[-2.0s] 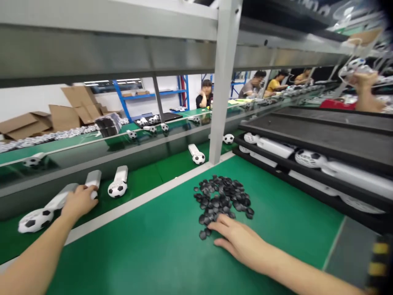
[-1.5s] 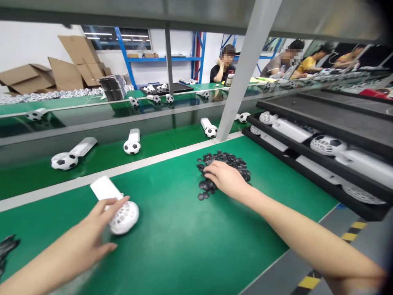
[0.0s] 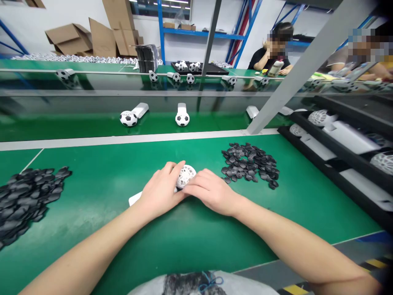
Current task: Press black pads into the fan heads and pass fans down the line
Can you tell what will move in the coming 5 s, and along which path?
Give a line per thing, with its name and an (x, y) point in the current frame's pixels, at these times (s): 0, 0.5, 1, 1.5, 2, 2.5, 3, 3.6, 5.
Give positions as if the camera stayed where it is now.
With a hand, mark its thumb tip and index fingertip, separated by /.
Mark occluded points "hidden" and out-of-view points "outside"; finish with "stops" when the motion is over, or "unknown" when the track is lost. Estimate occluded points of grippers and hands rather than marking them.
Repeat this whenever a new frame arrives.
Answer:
small black pad: hidden hidden hidden hidden hidden hidden (199, 183) (191, 190) (177, 195)
left hand: (187, 187)/(185, 163) (192, 189)/(185, 163) (193, 185)/(187, 166) (172, 185)/(192, 169) (170, 182)/(192, 171) (173, 182)/(185, 168) (175, 188)/(188, 168) (193, 193)/(188, 170) (189, 200)/(197, 178)
right hand: (189, 191)/(184, 192) (187, 187)/(187, 167) (186, 186)/(185, 168) (224, 171)/(226, 172) (225, 174)/(226, 171) (217, 172)/(219, 172) (201, 186)/(198, 186) (191, 193)/(190, 174) (202, 180)/(196, 178)

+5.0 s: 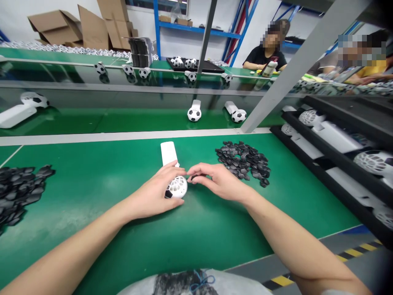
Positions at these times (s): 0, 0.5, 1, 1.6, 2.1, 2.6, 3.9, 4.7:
white soccer-ball handheld fan: (174, 179) (174, 179) (173, 178) (174, 180) (175, 177) (178, 182) (175, 182) (186, 107)
small black pad: (194, 177) (184, 193) (182, 190) (182, 191) (174, 193) (167, 195) (170, 195) hidden
small black pad: hidden hidden hidden hidden (213, 180) (193, 182) (183, 192) hidden
left hand: (180, 200)/(189, 177) (186, 199)/(188, 172) (182, 193)/(186, 173) (185, 197)/(185, 176) (179, 199)/(181, 174) (175, 198)/(186, 180) (183, 194)/(187, 180) (171, 137)/(159, 120)
right hand: (194, 179)/(188, 177) (185, 193)/(187, 192) (182, 191)/(186, 181) (199, 179)/(202, 174) (214, 187)/(213, 182) (195, 183)/(191, 184) (184, 192)/(185, 193) (213, 153)/(214, 148)

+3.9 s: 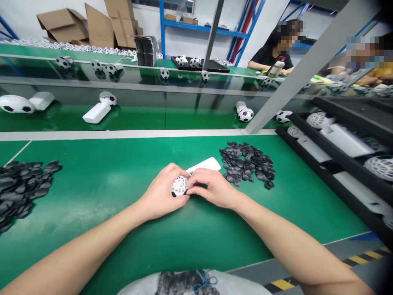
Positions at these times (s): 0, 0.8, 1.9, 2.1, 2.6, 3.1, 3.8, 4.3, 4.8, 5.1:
white soccer-ball handheld fan: (184, 181) (195, 106) stops
white soccer-ball handheld fan: (25, 103) (25, 103) (25, 103) (25, 103) (76, 95) (151, 159) (200, 165) (196, 162) (203, 166) (198, 159)
small black pad: hidden hidden hidden hidden hidden (207, 161) (204, 166) (195, 177) (196, 182) (186, 175)
left hand: (187, 194)/(191, 179) (175, 136)/(164, 118) (166, 141)/(161, 133) (141, 127)/(135, 118) (86, 112)/(77, 102) (146, 184)/(155, 165) (202, 183)/(194, 156) (200, 181)/(199, 158) (193, 182)/(195, 160) (179, 170)/(193, 155)
right hand: (188, 191)/(189, 192) (218, 153)/(219, 148) (219, 157)/(212, 159) (216, 160)/(209, 162) (213, 159)/(209, 159) (210, 161)/(206, 160) (206, 167)/(205, 168) (198, 178)/(202, 176) (218, 160)/(219, 158) (225, 161)/(222, 161)

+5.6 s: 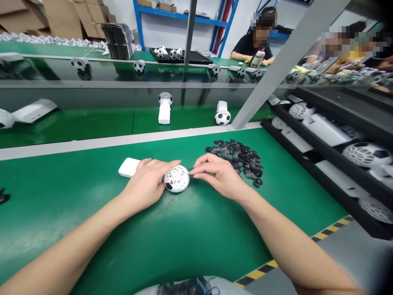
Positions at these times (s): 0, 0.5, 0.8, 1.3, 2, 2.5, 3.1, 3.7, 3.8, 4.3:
small black pad: (191, 171) (179, 188) (181, 188) (179, 191) (166, 192) (168, 195) hidden hidden hidden hidden
small black pad: hidden hidden hidden hidden (201, 167) (182, 190) (174, 188) (164, 189) stops
small black pad: hidden hidden hidden hidden hidden hidden (201, 165) (188, 180) (184, 185) (176, 187)
left hand: (160, 181)/(180, 163) (187, 195)/(179, 165) (185, 191)/(180, 167) (181, 193)/(182, 169) (174, 195)/(184, 174) (185, 197)/(187, 181) (176, 194)/(179, 173) (170, 193)/(182, 175) (168, 194)/(182, 175) (177, 193)/(180, 172)
right hand: (195, 174)/(190, 175) (185, 188)/(179, 189) (182, 190)/(180, 168) (186, 180)/(186, 165) (203, 172)/(198, 173) (182, 191)/(185, 191) (204, 163)/(203, 163) (191, 179)/(188, 180) (186, 187)/(185, 188) (178, 188)/(179, 190)

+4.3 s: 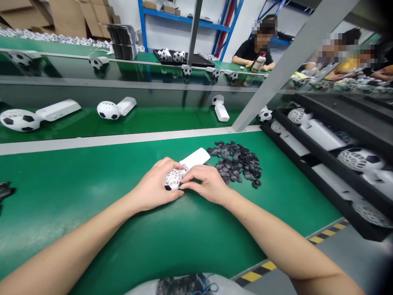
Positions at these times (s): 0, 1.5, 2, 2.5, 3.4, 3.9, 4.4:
white soccer-ball handheld fan: (179, 174) (184, 111) (210, 115) stops
white soccer-ball handheld fan: (114, 108) (114, 108) (150, 117) (177, 170) (178, 171) (177, 169) (181, 172)
small black pad: hidden hidden hidden (203, 163) (181, 179) (180, 177) (175, 182)
left hand: (181, 190)/(184, 171) (175, 118)/(173, 105) (152, 133)/(149, 122) (182, 187)/(176, 165) (186, 181)/(182, 157) (184, 181)/(183, 158) (168, 175)/(187, 160)
right hand: (182, 186)/(183, 188) (201, 160)/(203, 157) (214, 165)/(208, 165) (207, 164)/(202, 164) (185, 181)/(188, 172) (184, 178)/(185, 160) (203, 166)/(200, 166)

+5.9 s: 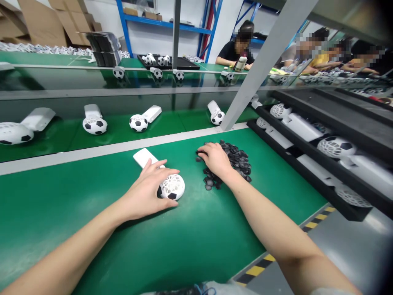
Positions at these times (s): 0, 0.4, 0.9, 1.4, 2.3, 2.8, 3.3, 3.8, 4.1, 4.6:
white soccer-ball handheld fan: (166, 181) (167, 179) (165, 177) (165, 177) (167, 176) (165, 178) (166, 178) (167, 176) (168, 177) (112, 133)
small black pad: (172, 196) (165, 194) (159, 190) (160, 191) hidden hidden hidden hidden hidden hidden
small black pad: (198, 153) (191, 161) (178, 181) (173, 187) (173, 189) (156, 192) (155, 191) (155, 189) hidden hidden
small black pad: hidden hidden hidden hidden (191, 161) (185, 167) (175, 179) (170, 187) (170, 186) hidden
left hand: (176, 202)/(179, 174) (176, 196)/(180, 174) (167, 194)/(180, 174) (175, 192)/(180, 178) (174, 195)/(178, 178) (154, 196)/(174, 175) (153, 196)/(174, 178) (170, 192)/(173, 177) (167, 187)/(173, 176) (115, 147)/(111, 137)
right hand: (201, 153)/(199, 152) (196, 161)/(191, 160) (181, 183)/(177, 184) (177, 189)/(175, 189) (193, 158)/(191, 157) (187, 168)/(182, 167) (181, 182)/(173, 183) (174, 185)/(173, 188) (171, 185)/(175, 185) (204, 152)/(202, 151)

